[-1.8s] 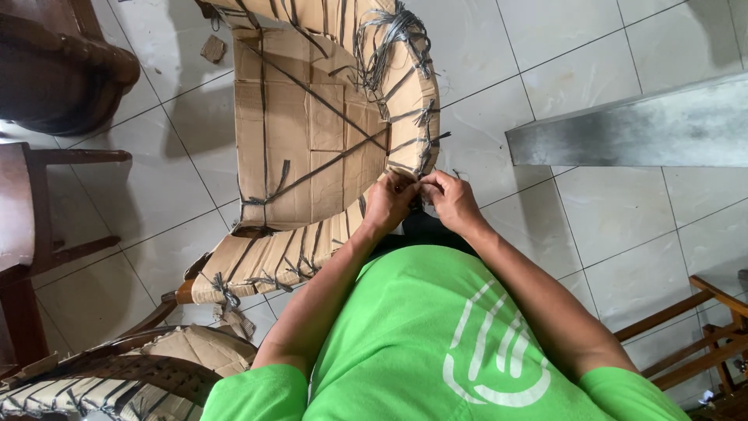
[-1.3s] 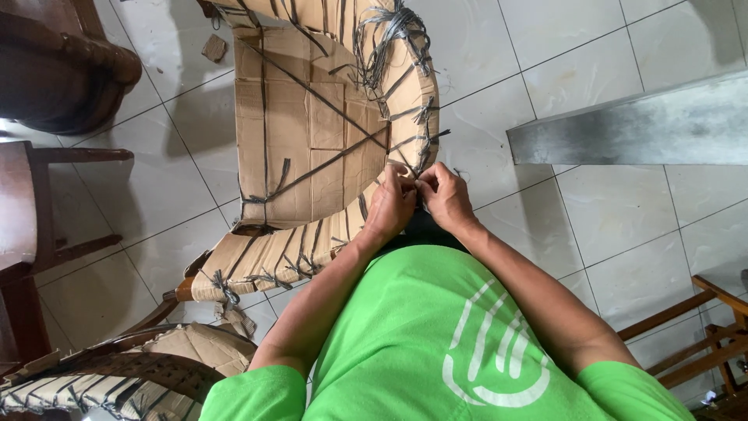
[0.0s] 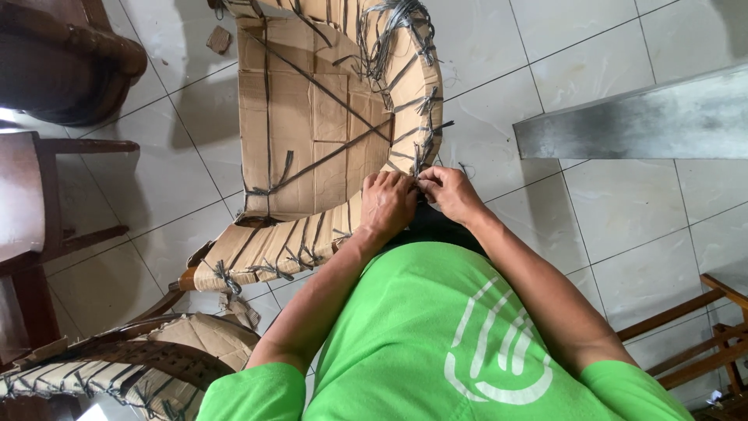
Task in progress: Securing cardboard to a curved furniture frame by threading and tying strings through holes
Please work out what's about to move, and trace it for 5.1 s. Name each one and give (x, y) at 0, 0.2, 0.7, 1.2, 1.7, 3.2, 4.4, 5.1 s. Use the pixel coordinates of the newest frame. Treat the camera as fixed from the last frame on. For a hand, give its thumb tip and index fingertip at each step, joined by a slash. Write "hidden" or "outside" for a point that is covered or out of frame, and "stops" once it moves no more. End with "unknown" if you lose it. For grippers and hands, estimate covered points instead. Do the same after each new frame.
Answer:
dark grey plastic string: (417, 182) (417, 184) (417, 184) (423, 190) (432, 192) (391, 210) (493, 234) (500, 225)
left hand: (415, 192)/(410, 184) (414, 186)/(410, 186) (416, 192)/(411, 191) (402, 198)/(400, 190) (403, 203)/(394, 196) (355, 171)/(376, 169) (345, 173)/(336, 148) (445, 222)/(445, 239)
right hand: (418, 183)/(417, 184) (419, 186)/(415, 185) (419, 190)/(417, 185) (430, 182)/(434, 185) (451, 159)/(451, 162) (408, 215)/(411, 224) (581, 183)/(570, 203) (610, 183)/(588, 195)

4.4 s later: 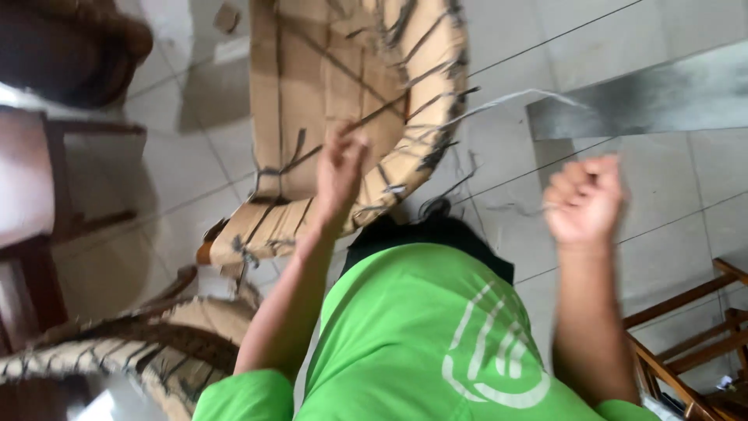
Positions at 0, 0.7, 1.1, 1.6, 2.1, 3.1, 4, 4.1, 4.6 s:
dark grey plastic string: (514, 209) (523, 199) (524, 199) (495, 211) (442, 232) (442, 234) (362, 180) (363, 180) (383, 154)
left hand: (368, 144)/(359, 120) (467, 195)/(466, 213) (468, 198)/(466, 188) (464, 242)/(469, 230) (423, 247)/(424, 220) (331, 188)/(332, 182) (361, 155)/(360, 161) (366, 153)/(365, 159) (388, 148)/(388, 154)
right hand: (607, 156)/(596, 176) (637, 157)/(614, 169) (653, 171)/(630, 178) (497, 217)/(494, 208) (457, 250)/(455, 247) (455, 236)/(453, 234) (420, 200)/(417, 202) (417, 200)/(415, 199) (407, 208)/(409, 202)

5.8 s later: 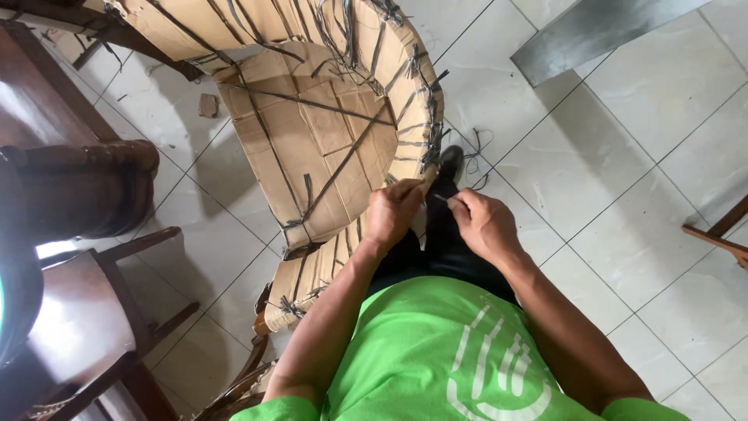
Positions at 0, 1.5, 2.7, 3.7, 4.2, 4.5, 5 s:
dark grey plastic string: (437, 198) (417, 195) (408, 187) (414, 185) (423, 186) (446, 189) (432, 185)
left hand: (426, 192)/(425, 185) (410, 193)/(412, 191) (409, 172)/(406, 188) (408, 193)/(408, 194) (397, 181)/(399, 198) (428, 172)/(430, 185) (431, 189)/(428, 186)
right hand: (454, 206)/(454, 207) (433, 191)/(432, 190) (416, 192)/(413, 182) (423, 185)/(418, 186) (448, 192)/(448, 196) (464, 188)/(462, 197) (434, 162)/(431, 172)

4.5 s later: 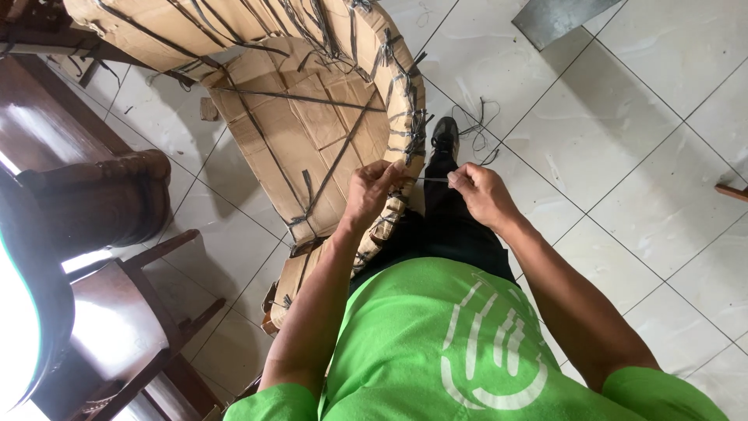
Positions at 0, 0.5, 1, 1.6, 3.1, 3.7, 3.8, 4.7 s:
dark grey plastic string: (430, 179) (414, 176) (412, 174) (407, 169) (412, 176) (416, 177) (418, 179) (414, 162)
left hand: (407, 164)/(411, 177) (416, 180)/(413, 177) (414, 181)/(413, 175) (404, 173)/(395, 156) (410, 178)/(408, 173) (407, 180)/(401, 182) (402, 182)/(399, 184) (350, 223)/(341, 225)
right hand: (450, 176)/(449, 185) (411, 154)/(410, 164) (414, 168)/(410, 169) (411, 173)/(412, 169) (417, 169)/(414, 168) (423, 175)/(423, 174) (435, 174)/(435, 176) (453, 95)/(449, 91)

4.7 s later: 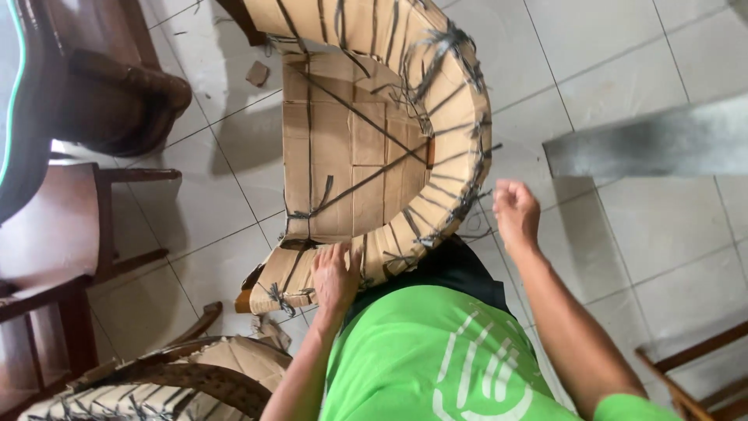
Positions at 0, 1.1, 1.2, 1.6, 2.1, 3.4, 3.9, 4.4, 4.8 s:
dark grey plastic string: hidden hidden hidden hidden (416, 36) outside (401, 225) (445, 188) (361, 209)
left hand: (360, 248)/(350, 245) (354, 274)/(343, 275) (355, 274)/(344, 276) (352, 275)/(343, 276) (350, 276)/(341, 278) (363, 239)/(373, 236) (370, 186)/(386, 179) (360, 200)/(374, 196) (386, 208)/(390, 218)
right hand: (500, 192)/(497, 186) (456, 70)/(445, 59) (452, 65)/(440, 55) (435, 82)/(436, 62) (440, 29)/(440, 26) outside (442, 260)/(431, 249) (480, 105)/(477, 94) (344, 205)/(356, 212)

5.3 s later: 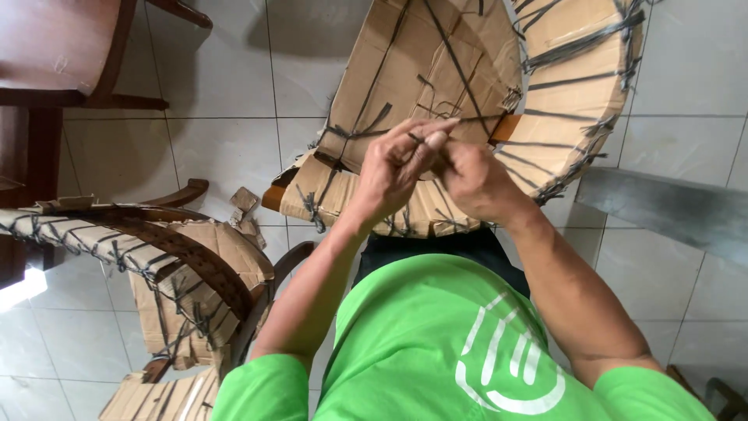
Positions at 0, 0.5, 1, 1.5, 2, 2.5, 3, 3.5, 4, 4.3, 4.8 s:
dark grey plastic string: (430, 140) (454, 162) (469, 278) (450, 318) (442, 298) (469, 255) (383, 167) (436, 178) (439, 166) (436, 159) (440, 153)
left hand: (442, 140)/(454, 124) (348, 86)/(372, 89) (412, 214)/(420, 225) (456, 317)/(450, 316) (432, 283)/(418, 281) (418, 199)/(418, 193) (398, 161)/(392, 159) (431, 179)/(426, 176) (455, 141)/(451, 148) (436, 134)/(429, 141) (430, 71)/(430, 85)
right hand: (426, 155)/(424, 176) (565, 237)/(555, 251) (523, 320)/(533, 313) (446, 325)/(448, 316) (451, 314)/(450, 309) (459, 279)/(459, 276) (441, 237)/(437, 234) (429, 219)/(425, 220) (425, 231)/(417, 235) (442, 248)/(431, 245) (429, 251)/(420, 251)

